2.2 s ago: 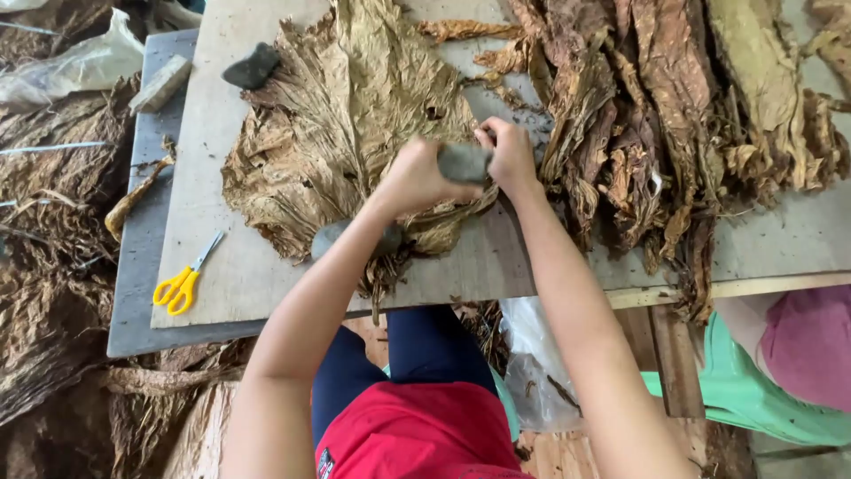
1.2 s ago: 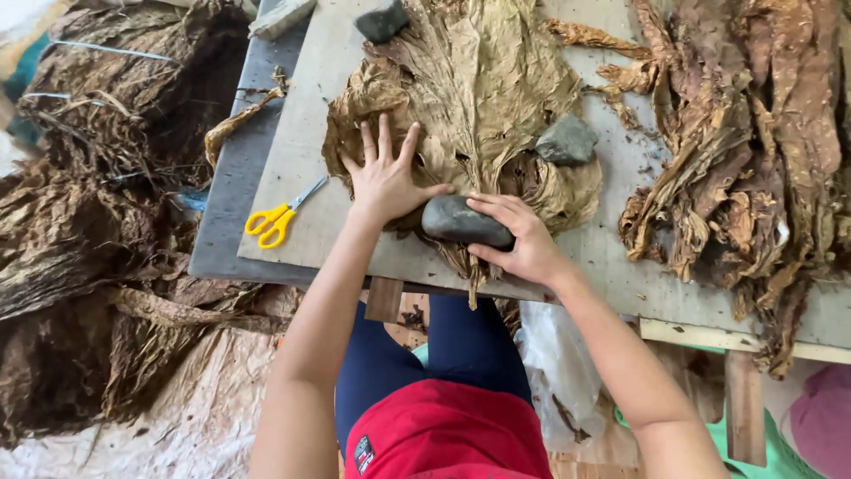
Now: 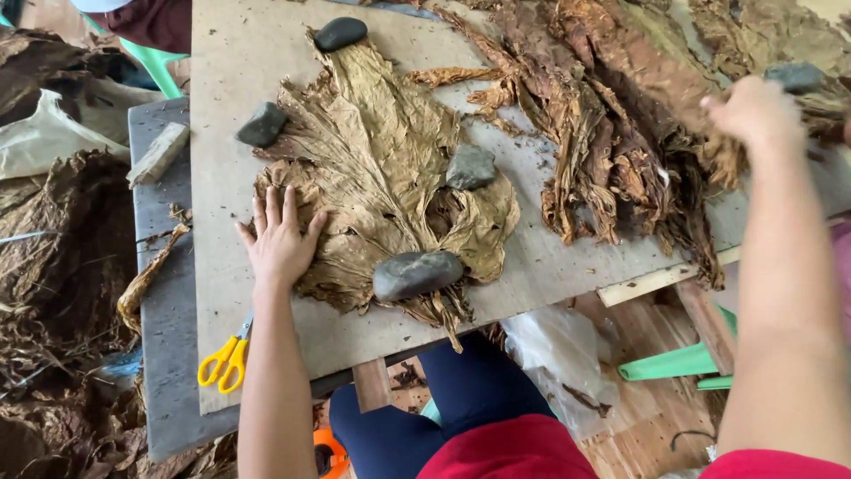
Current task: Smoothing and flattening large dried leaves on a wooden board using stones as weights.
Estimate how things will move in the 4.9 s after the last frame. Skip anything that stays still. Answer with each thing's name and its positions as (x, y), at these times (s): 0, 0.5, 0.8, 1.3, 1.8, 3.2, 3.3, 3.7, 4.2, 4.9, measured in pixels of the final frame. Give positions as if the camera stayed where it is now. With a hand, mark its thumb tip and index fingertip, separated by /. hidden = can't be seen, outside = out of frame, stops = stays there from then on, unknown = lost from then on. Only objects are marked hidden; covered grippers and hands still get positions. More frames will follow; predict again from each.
long reddish-brown dried leaf: (652, 73) (666, 47) (664, 24) (624, 89) stops
broad brown dried leaf: hidden hidden hidden hidden (640, 13) (350, 193) (352, 192) (359, 209) (347, 171) (353, 138)
left hand: (324, 210)/(290, 184) (325, 210)/(292, 184) (323, 211)/(290, 185) (325, 212)/(293, 185) (319, 216)/(289, 190) (344, 213)/(324, 168) (345, 211)/(327, 170) (344, 232)/(337, 180) (274, 170)/(250, 132) (365, 200)/(327, 180)
right hand: (702, 100)/(718, 121) (715, 38)/(737, 35) (748, 29)/(769, 16) (698, 82)/(712, 65) outside/(691, 38) (366, 177)/(353, 161) (373, 169)/(362, 157) (371, 188)/(371, 172) (426, 107)/(418, 80) (407, 161)/(420, 112)

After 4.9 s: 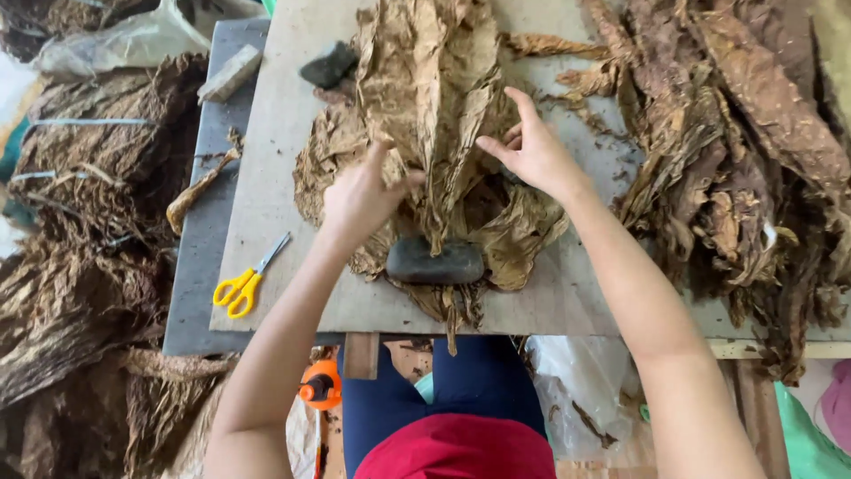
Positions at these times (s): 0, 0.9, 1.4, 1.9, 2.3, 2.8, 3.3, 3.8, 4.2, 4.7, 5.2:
large oblong dark stone: (435, 262) (435, 262) (435, 262) (429, 262) (500, 200) (469, 204) (453, 260) stops
broad brown dried leaf: (429, 100) (448, 116) (450, 135) (444, 126) (448, 127) (460, 129) (448, 158) (452, 148) (452, 148) (452, 148) (435, 147)
left hand: (422, 171)/(390, 140) (443, 185)/(416, 134) (443, 218)/(422, 166) (412, 202)/(390, 152) (446, 217)/(386, 166) (439, 226)/(431, 195) (406, 293)/(392, 246) (367, 280)/(372, 258) (360, 280)/(365, 262) (359, 265)/(357, 244) (414, 98)/(399, 99)
right hand: (478, 139)/(508, 86) (512, 119)/(513, 79) (525, 270)/(527, 244) (424, 293)/(443, 242) (505, 220)/(477, 191) (459, 242)/(459, 188) (451, 295)/(447, 229) (460, 334)/(441, 314) (473, 322)/(454, 326) (456, 373)/(435, 331) (440, 120)/(425, 75)

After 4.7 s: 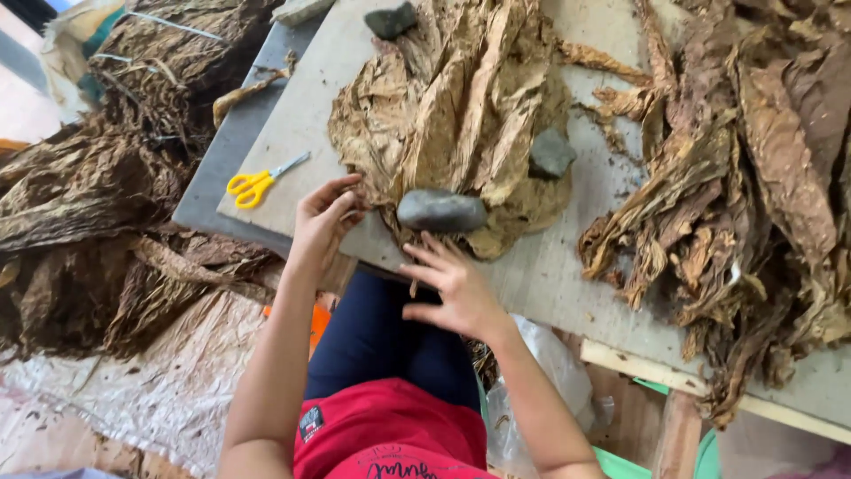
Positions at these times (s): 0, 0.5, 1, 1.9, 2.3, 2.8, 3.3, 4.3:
broad brown dried leaf: (465, 106) (456, 115) (450, 116) (451, 115) (449, 110) (457, 107) (446, 106) (439, 105)
left hand: (353, 193)/(357, 174) (452, 68)/(440, 66) (416, 65)/(410, 39) (419, 141)/(428, 113) (374, 159)/(397, 108) (420, 80)/(402, 82) (392, 62)/(403, 44) (358, 92)/(351, 50)
right hand: (406, 312)/(400, 268) (461, 82)/(459, 35) (423, 95)/(438, 80) (425, 97)/(444, 78) (425, 94)/(445, 78) (424, 91)/(435, 68) (403, 71)/(420, 57) (404, 72)/(424, 56)

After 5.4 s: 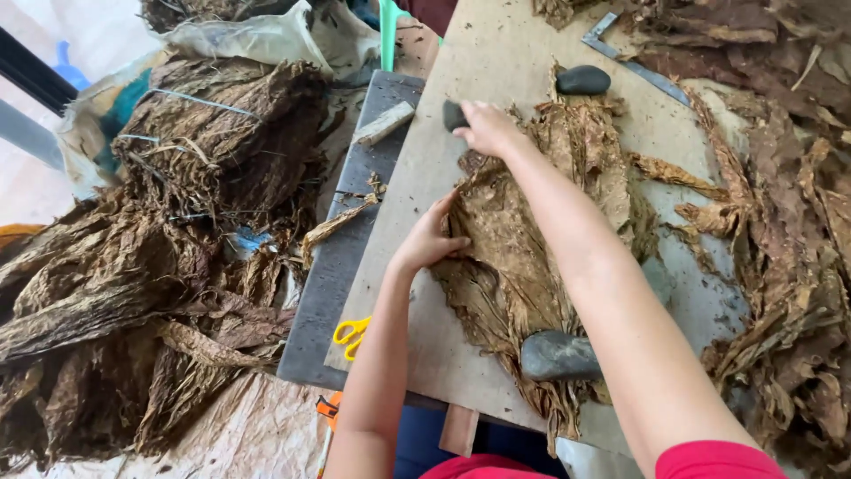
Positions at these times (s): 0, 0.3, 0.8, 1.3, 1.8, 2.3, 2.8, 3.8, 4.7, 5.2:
angular gray-green stone: (657, 279) (657, 279) (657, 279) (657, 279) (657, 279) (616, 252) (577, 227) (644, 290) (634, 300) (634, 300)
wedge-shaped dark gray stone: (456, 117) (479, 94) (465, 224) (470, 200) stops
broad brown dried leaf: (532, 233) (531, 245) (568, 243) (578, 236) (576, 232) (593, 224) (576, 229) (567, 221) (561, 231) (565, 236)
left hand: (466, 241)/(454, 187) (460, 247)/(453, 192) (478, 257)/(454, 189) (561, 238)/(568, 199) (623, 297)/(634, 281) (671, 327)/(681, 329) (583, 262)/(577, 205) (631, 325)/(667, 270) (565, 173)/(561, 146) (525, 115)/(513, 106)
right hand: (451, 133)/(457, 109) (473, 120)/(473, 88) (475, 225)/(463, 206) (618, 196)/(637, 190) (615, 217)/(635, 198) (632, 237)/(644, 220) (632, 229)/(635, 227) (670, 264)/(664, 263) (659, 208)/(658, 207) (642, 187)/(645, 189)

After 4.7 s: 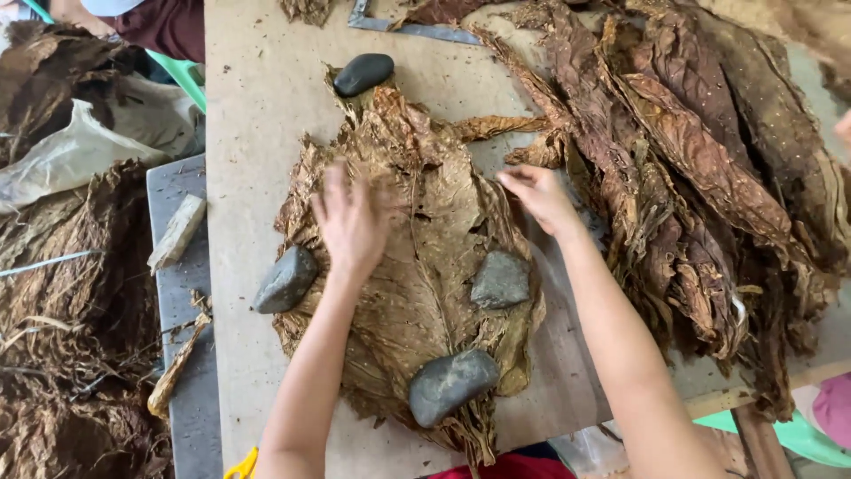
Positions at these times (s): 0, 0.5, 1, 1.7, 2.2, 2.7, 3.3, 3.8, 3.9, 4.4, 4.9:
smooth black oval stone: (363, 73) (363, 73) (363, 73) (373, 70) (414, 131) (400, 109) (388, 112) stops
long reddish-brown dried leaf: (705, 162) (705, 162) (705, 162) (705, 162) (705, 162) (705, 162) (705, 162) (705, 162) (705, 162) (705, 162) (726, 175)
broad brown dried leaf: (412, 253) (417, 258) (411, 259) (421, 253) (418, 261) (423, 256) (414, 275) stops
left hand: (384, 194)/(368, 168) (317, 152)/(299, 152) (309, 145)/(301, 143) (377, 91)/(352, 62) (398, 152)/(393, 113) (393, 129)/(381, 93) (398, 147)/(373, 128) (388, 180)/(345, 153) (389, 195)/(345, 157) (416, 240)/(382, 210) (401, 247)/(370, 214)
right hand: (497, 174)/(498, 171) (475, 157)/(482, 154) (479, 143)/(482, 148) (443, 135)/(436, 109) (444, 128)/(444, 102) (452, 122)/(456, 110) (427, 145)/(427, 119) (410, 205)/(407, 165) (407, 200)/(404, 162) (446, 205)/(441, 170) (746, 230)/(784, 201)

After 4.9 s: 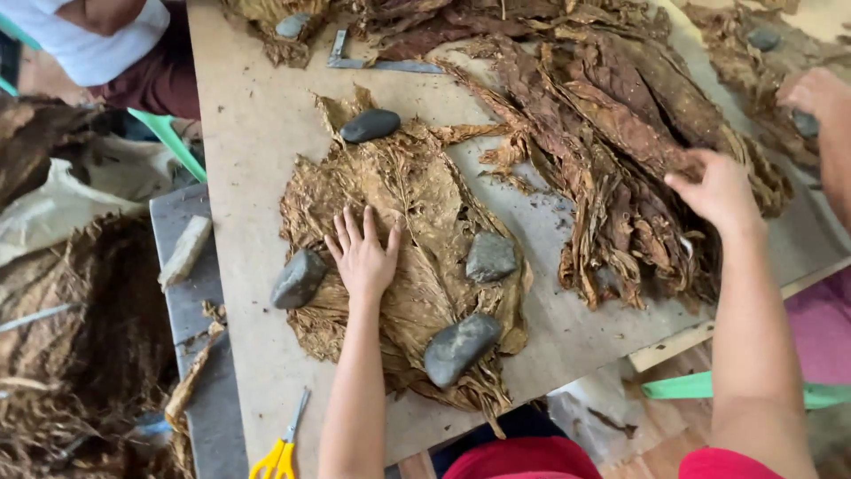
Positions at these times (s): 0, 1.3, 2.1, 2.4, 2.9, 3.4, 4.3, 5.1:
large oblong dark stone: (461, 349) (461, 349) (461, 349) (461, 349) (461, 349) (461, 349) (526, 329) (443, 334)
long reddish-brown dried leaf: (645, 140) (501, 50) (385, 203) (398, 213) (399, 231) (411, 243) (414, 257) (405, 243)
left hand: (397, 225)/(366, 205) (397, 229)/(367, 211) (408, 253)/(397, 227) (426, 279)/(427, 264) (431, 312)/(382, 282) (422, 323)/(413, 299) (472, 340)/(412, 310) (456, 390)/(411, 360)
right hand: (665, 173)/(687, 150) outside (401, 213)/(409, 166) (411, 206)/(397, 195) (431, 298)/(409, 233) (468, 288)/(458, 265) (533, 362)/(519, 297) (455, 361)/(429, 317)

